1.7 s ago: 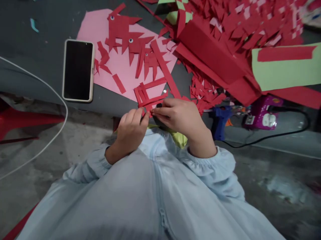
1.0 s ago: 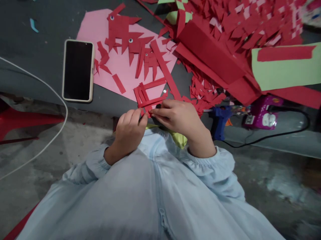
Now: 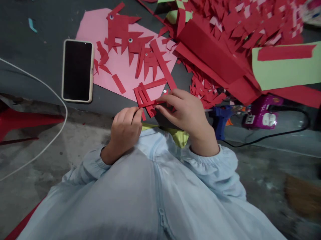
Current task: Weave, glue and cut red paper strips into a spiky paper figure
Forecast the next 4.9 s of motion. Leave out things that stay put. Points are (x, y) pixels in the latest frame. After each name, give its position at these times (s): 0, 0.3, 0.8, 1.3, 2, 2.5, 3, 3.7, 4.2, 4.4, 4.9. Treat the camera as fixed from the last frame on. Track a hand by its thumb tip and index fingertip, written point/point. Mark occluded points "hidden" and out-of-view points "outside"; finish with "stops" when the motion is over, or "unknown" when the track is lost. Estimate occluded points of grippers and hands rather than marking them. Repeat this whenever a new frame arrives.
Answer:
long thin red paper strip: (150, 103) (149, 103) (148, 104) (147, 101) (149, 106) (140, 104) (137, 104) (135, 103) (137, 103) stops
left hand: (138, 120)/(142, 110) (139, 118)/(142, 108) (138, 120)/(143, 109) (141, 119)/(146, 107) (140, 117)/(144, 104) stops
right hand: (157, 106)/(156, 102) (156, 103)/(155, 101) (156, 103)/(155, 105) (152, 93)/(148, 89) (154, 115)/(151, 113) (157, 96)/(157, 100) (152, 107)/(153, 110) (148, 99)/(150, 100) (153, 98)/(154, 96) (156, 97)/(157, 96) (156, 98)/(159, 99)

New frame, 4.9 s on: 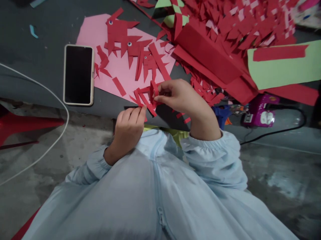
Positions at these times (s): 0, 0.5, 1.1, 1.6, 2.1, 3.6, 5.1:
red paper strip lattice: (146, 97) (146, 97) (145, 98) (146, 98) (143, 100) (138, 97) (137, 97)
long thin red paper strip: (139, 104) (136, 105) (132, 103) (136, 103) (149, 102) (144, 102) (140, 104)
left hand: (141, 120)/(145, 106) (139, 119)/(142, 107) (138, 118)/(142, 107) (139, 119)/(143, 107) (137, 117)/(143, 109) (131, 120)/(137, 110) (132, 122)/(137, 113)
right hand: (156, 99)/(160, 101) (155, 106)/(161, 107) (150, 107)/(155, 108) (153, 105)/(159, 107) (150, 95)/(151, 89) (146, 103)/(145, 103) (147, 101)/(143, 100)

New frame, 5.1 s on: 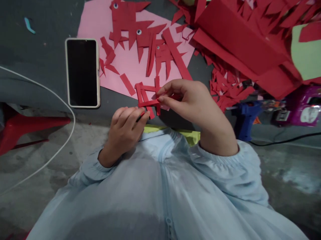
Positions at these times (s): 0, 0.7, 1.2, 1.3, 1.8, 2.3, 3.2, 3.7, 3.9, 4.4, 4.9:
long thin red paper strip: (151, 103) (142, 99) (148, 102) (151, 96) (152, 95) (157, 91) (158, 86) (158, 85) (157, 85) (156, 85) (150, 87)
left hand: (143, 123)/(149, 114) (140, 119)/(146, 106) (141, 119)/(145, 106) (141, 119)/(146, 106) (140, 121)/(147, 112) (142, 123)/(148, 114) (136, 125)/(150, 118) (137, 126)/(151, 119) (135, 126)/(150, 119) (132, 124)/(144, 119) (141, 118)/(146, 105)
right hand: (160, 99)/(156, 98) (154, 121)/(153, 111) (162, 96)/(157, 99) (165, 90)/(158, 94) (164, 93)/(159, 101) (162, 93)/(163, 100) (160, 81)/(163, 88) (160, 81)/(165, 87) (160, 81)/(164, 88) (156, 86)/(161, 92) (153, 93)/(151, 97)

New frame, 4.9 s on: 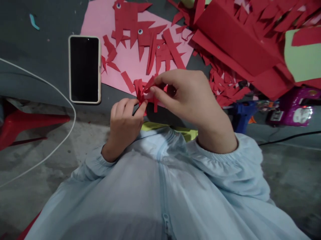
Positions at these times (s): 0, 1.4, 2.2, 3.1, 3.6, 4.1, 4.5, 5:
red paper strip lattice: (145, 91) (148, 90) (147, 91) (146, 91) (148, 91) (153, 91) (153, 92) (148, 94)
long thin red paper strip: (149, 84) (143, 97) (154, 96) (155, 99) (153, 102) (153, 101) (153, 101) (151, 105)
left hand: (140, 115)/(146, 102) (144, 102)/(142, 104) (142, 111)/(144, 106) (140, 112)/(143, 106) (139, 113)/(143, 108) (155, 80)/(155, 81) (161, 88)/(155, 82) (152, 92)/(155, 84)
right hand: (152, 90)/(150, 94) (169, 97)/(160, 96) (162, 93)/(154, 82) (163, 87)/(161, 88) (167, 83)/(163, 83) stops

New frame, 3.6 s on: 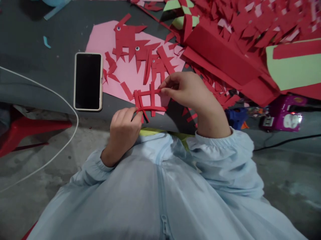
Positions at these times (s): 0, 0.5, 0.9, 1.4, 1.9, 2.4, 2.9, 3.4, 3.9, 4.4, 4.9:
long thin red paper strip: (151, 109) (151, 108) (151, 108) (149, 111) (148, 111) (144, 109) (142, 111) (144, 111) (138, 109) stops
left hand: (138, 119)/(141, 115) (152, 90)/(153, 90) (158, 96)/(152, 91) (150, 100)/(152, 93) (130, 114)/(135, 110) (135, 123)/(139, 115) (137, 122)/(139, 114) (136, 120)/(137, 108) (135, 117)/(137, 104) (138, 114)/(138, 106) (137, 113)/(138, 107)
right hand: (164, 92)/(160, 92) (162, 93)/(158, 92) (162, 92)/(158, 92) (162, 92)/(158, 92) (159, 100)/(157, 98) (154, 108)/(151, 109) (142, 124)/(141, 119) (147, 119)/(143, 119) (146, 102)/(144, 102) (146, 108)/(148, 99) (142, 119)/(143, 113)

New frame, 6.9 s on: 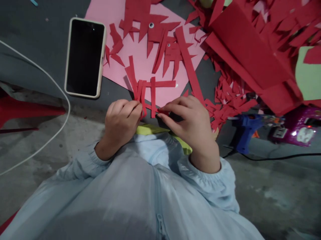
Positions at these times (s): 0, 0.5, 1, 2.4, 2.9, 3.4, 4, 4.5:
long thin red paper strip: (144, 104) (146, 103) (145, 102) (144, 98) (141, 101) (134, 99) stops
left hand: (140, 112)/(143, 107) (143, 108)/(143, 104) (142, 106)/(141, 102) (140, 101)/(140, 97) (143, 114)/(144, 109) (138, 117)/(143, 110) (137, 115)/(143, 108) (138, 115)/(145, 105)
right hand: (159, 114)/(160, 112) (157, 115)/(157, 113) (145, 117)/(148, 96) (154, 99)/(152, 103) (158, 88)/(157, 97) (149, 111)/(147, 110) (148, 118)/(149, 118) (156, 115)/(158, 110)

